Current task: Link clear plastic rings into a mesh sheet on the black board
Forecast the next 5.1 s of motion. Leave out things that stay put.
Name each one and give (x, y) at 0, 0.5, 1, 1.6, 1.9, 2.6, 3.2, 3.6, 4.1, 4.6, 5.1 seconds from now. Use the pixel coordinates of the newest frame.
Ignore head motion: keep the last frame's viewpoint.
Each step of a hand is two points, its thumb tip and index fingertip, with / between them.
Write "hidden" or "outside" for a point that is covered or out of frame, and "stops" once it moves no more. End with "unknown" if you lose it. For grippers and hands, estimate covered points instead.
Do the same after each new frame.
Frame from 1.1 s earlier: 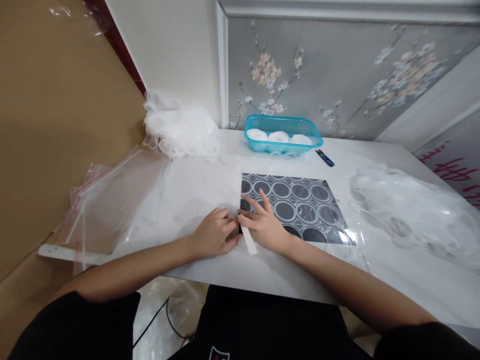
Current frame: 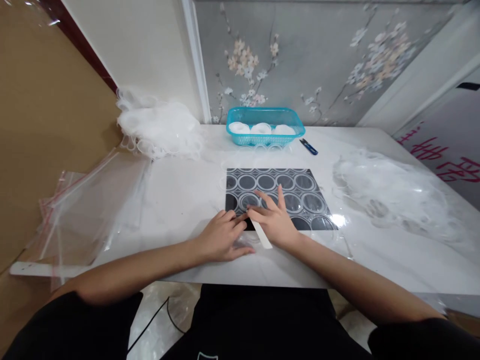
white-handled craft knife: (260, 232) (300, 202) (299, 211) (323, 205) (317, 204) (367, 189) (334, 200) (323, 206) (369, 168) (249, 195) (251, 197)
translucent plastic disc: (269, 203) (269, 203) (270, 202) (290, 198) (292, 198) (344, 177) hidden hidden hidden hidden hidden
translucent plastic disc: (313, 202) (313, 202) (313, 202) hidden hidden hidden (310, 194) (309, 191) (351, 171) hidden hidden
left hand: (255, 252)/(244, 230) (267, 249)/(264, 220) (274, 246)/(269, 217) (286, 244)/(283, 217) (296, 241)/(290, 214) (299, 247)/(291, 216) (312, 238)/(307, 211) (313, 242)/(310, 211) (304, 245)/(300, 211) (251, 256)/(234, 220) (252, 260)/(234, 225)
right hand: (258, 206)/(250, 208) (277, 207)/(273, 211) (275, 213)/(269, 215) (301, 207)/(293, 207) (301, 206)/(293, 207) (339, 180)/(325, 175) (322, 201)/(317, 206) (331, 199)/(319, 193) (354, 180)/(350, 178) (232, 206)/(230, 210) (232, 208)/(229, 211)

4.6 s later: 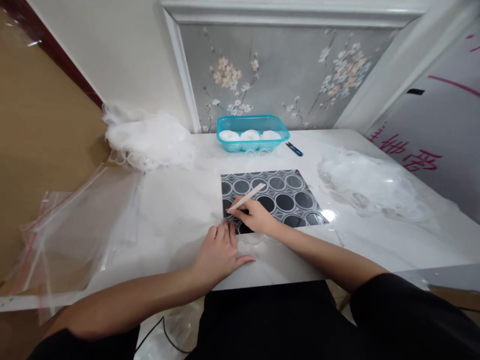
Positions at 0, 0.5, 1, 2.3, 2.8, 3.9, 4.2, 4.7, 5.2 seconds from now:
white-handled craft knife: (245, 198) (247, 200) (248, 204) (246, 198) (247, 217) (249, 201) (249, 203) (247, 234) (273, 188)
left hand: (253, 258)/(233, 224) (254, 262)/(233, 229) (255, 261)/(234, 228) (249, 250)/(232, 226) (245, 245)/(233, 227) (246, 245)/(233, 224) (246, 245)/(234, 224) (244, 240)/(233, 231) (246, 240)/(236, 227)
right hand: (230, 211)/(228, 215) (230, 213)/(227, 216) (232, 216)/(227, 220) (230, 213)/(227, 213) (234, 217)/(227, 222) (232, 213)/(229, 218) (232, 214)/(228, 219) (234, 224)/(229, 229) (252, 192)/(249, 196)

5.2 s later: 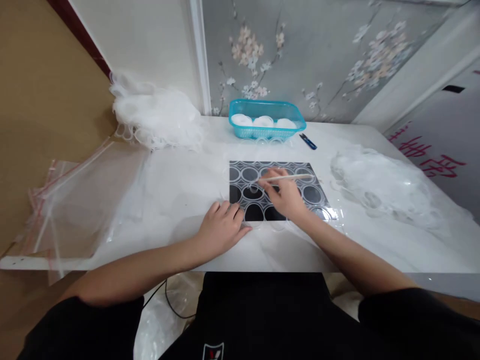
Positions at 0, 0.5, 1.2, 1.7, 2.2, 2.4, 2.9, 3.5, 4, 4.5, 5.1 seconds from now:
white-handled craft knife: (286, 178) (302, 191) (280, 202) (316, 179) (302, 193) (302, 193) (306, 178) (317, 190) (322, 191) (339, 188) (358, 182)
left hand: (251, 228)/(242, 214) (258, 234)/(254, 213) (259, 237)/(255, 215) (258, 233)/(254, 213) (279, 236)/(272, 210) (279, 236)/(272, 211) (278, 238)/(271, 210) (306, 236)/(293, 209) (299, 233)/(292, 207) (299, 194)/(292, 186) (283, 183)/(277, 184)
right hand: (264, 180)/(260, 184) (276, 187)/(268, 186) (259, 205)/(254, 206) (297, 170)/(287, 168) (280, 199)/(277, 202) (280, 198)/(276, 201) (303, 176)/(292, 173) (303, 191)/(300, 195) (301, 196)/(296, 199) (312, 189)/(302, 191) (331, 179)/(324, 182)

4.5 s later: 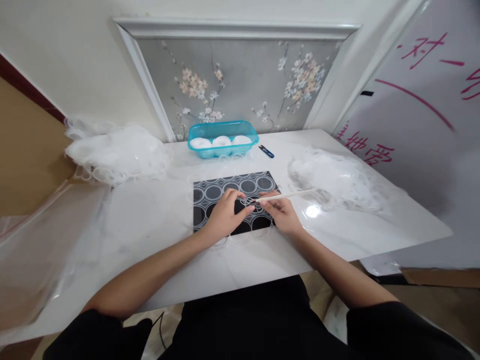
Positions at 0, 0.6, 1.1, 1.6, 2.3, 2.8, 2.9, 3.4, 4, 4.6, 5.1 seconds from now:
white-handled craft knife: (283, 196) (296, 188) (274, 199) (276, 200) (300, 199) (290, 200) (291, 199) (292, 182) (277, 122) (250, 140) (248, 148)
bunch of clear plastic rings: hidden hidden hidden hidden hidden hidden hidden hidden (233, 151) (236, 174) (227, 170)
left hand: (252, 208)/(247, 201) (241, 200)/(235, 201) (256, 235)/(254, 222) (256, 235)/(253, 220) (267, 235)/(262, 214) (276, 240)/(271, 214) (276, 240)/(271, 214) (280, 252)/(271, 217) (231, 167)/(225, 151) (225, 176)/(231, 173) (204, 155)/(207, 162)
right hand: (261, 201)/(257, 204) (275, 190)/(272, 192) (258, 207)/(258, 211) (258, 209)/(257, 212) (281, 202)/(277, 207) (279, 203)/(277, 208) (279, 203)/(277, 207) (291, 182)/(282, 179) (254, 139)/(256, 144) (244, 149)/(243, 153) (246, 145)/(247, 148)

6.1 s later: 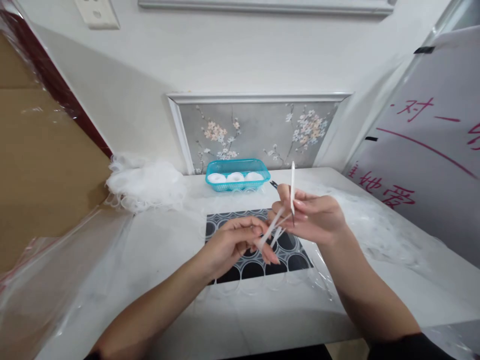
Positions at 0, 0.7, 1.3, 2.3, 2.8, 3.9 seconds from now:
white-handled craft knife: (293, 190) (292, 184) (301, 220) (304, 256) (368, 281) (283, 240)
bunch of clear plastic rings: (271, 228) (238, 223) (250, 231) (243, 288) (253, 299) (237, 175)
left hand: (263, 230)/(272, 238) (253, 241)/(255, 206) (257, 250)/(264, 213) (245, 307)/(258, 298) unknown
right hand: (293, 203)/(294, 205) (294, 194)/(290, 198) (306, 252)/(303, 258) (279, 310)/(276, 321) (301, 323)/(300, 347) (279, 249)/(279, 255)

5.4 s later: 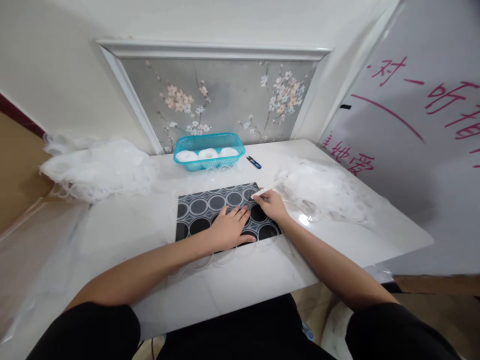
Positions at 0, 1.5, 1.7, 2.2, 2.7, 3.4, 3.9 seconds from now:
white-handled craft knife: (261, 192) (277, 241) (287, 203) (305, 212) (267, 206) (250, 215) (289, 167)
clear plastic ring mesh sheet: (223, 222) (216, 230) (214, 225) (212, 232) (220, 226) (220, 220) (220, 220)
left hand: (256, 239)/(251, 212) (182, 290)/(170, 287) (174, 261)/(162, 271) (165, 289)/(174, 291) (177, 246)/(190, 245) (241, 266)/(234, 232) (239, 273)/(234, 237)
right hand: (254, 196)/(252, 196) (286, 265)/(285, 265) (282, 231)/(288, 233) (291, 245)/(296, 247) (256, 217)/(258, 219) (238, 220)/(232, 219) (267, 173)/(263, 174)

